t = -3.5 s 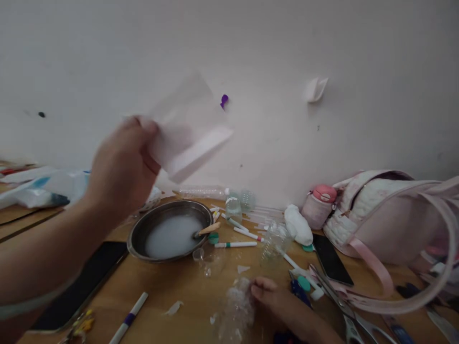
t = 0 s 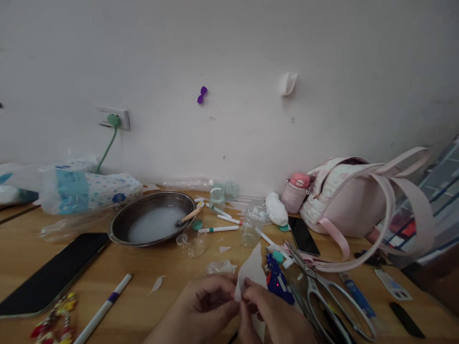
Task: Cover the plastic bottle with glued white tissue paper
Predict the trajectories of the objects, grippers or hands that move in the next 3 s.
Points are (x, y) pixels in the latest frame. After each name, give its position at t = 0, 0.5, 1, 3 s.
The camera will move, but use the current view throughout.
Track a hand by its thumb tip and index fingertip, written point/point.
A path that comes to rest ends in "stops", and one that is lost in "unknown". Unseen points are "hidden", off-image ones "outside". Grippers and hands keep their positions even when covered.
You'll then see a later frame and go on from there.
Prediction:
white tissue sheet: (251, 277) (253, 296) (244, 270) hidden
left hand: (247, 303)/(248, 303) (234, 283)/(225, 290) (207, 249)/(201, 253) unknown

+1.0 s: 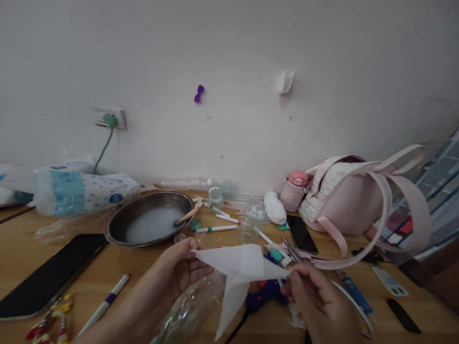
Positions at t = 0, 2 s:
right hand: (289, 273)/(284, 280) (296, 266)/(294, 264)

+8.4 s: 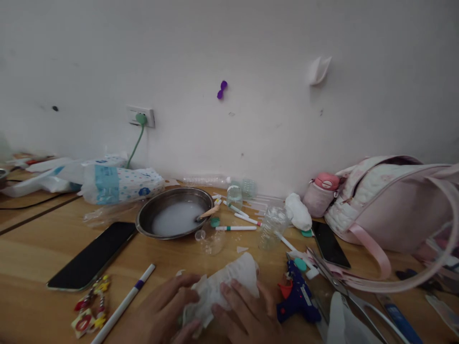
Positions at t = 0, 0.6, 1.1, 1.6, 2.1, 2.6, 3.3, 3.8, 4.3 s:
white tissue sheet: (222, 287) (234, 292) (231, 298) (232, 306) (233, 311) (232, 307) (239, 307) (236, 304) (243, 284)
clear plastic bottle: (221, 301) (229, 303) (228, 305) (231, 315) (231, 320) (231, 317) (243, 312) (241, 308) (243, 282)
left hand: (196, 309)/(203, 290) (210, 317)/(223, 283) (203, 322)/(221, 284) (187, 325)/(219, 285) (198, 327)/(223, 297) (200, 337)/(216, 286) unknown
right hand: (226, 322)/(215, 307) (248, 319)/(237, 295) (254, 322)/(248, 292) (265, 321)/(254, 292) (258, 318)/(249, 289) (283, 299)/(277, 303) (279, 321)/(272, 289) (277, 306)/(264, 296) (286, 290)/(277, 285)

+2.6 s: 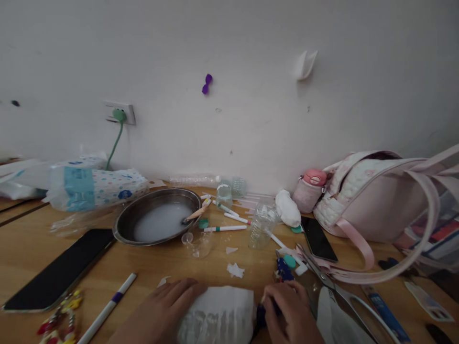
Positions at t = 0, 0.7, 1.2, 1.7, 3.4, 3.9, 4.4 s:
white tissue sheet: (219, 313) (224, 315) (220, 313) (229, 289) (231, 294) (227, 287) (229, 290)
clear plastic bottle: (217, 325) (228, 320) (225, 316) (229, 287) (231, 291) (229, 283) (229, 286)
right hand: (271, 301)/(265, 305) (264, 327)/(259, 292) (262, 312)/(251, 301) (273, 291)/(266, 286) (281, 289)/(273, 283) (280, 293)/(272, 280) (281, 297)/(270, 281)

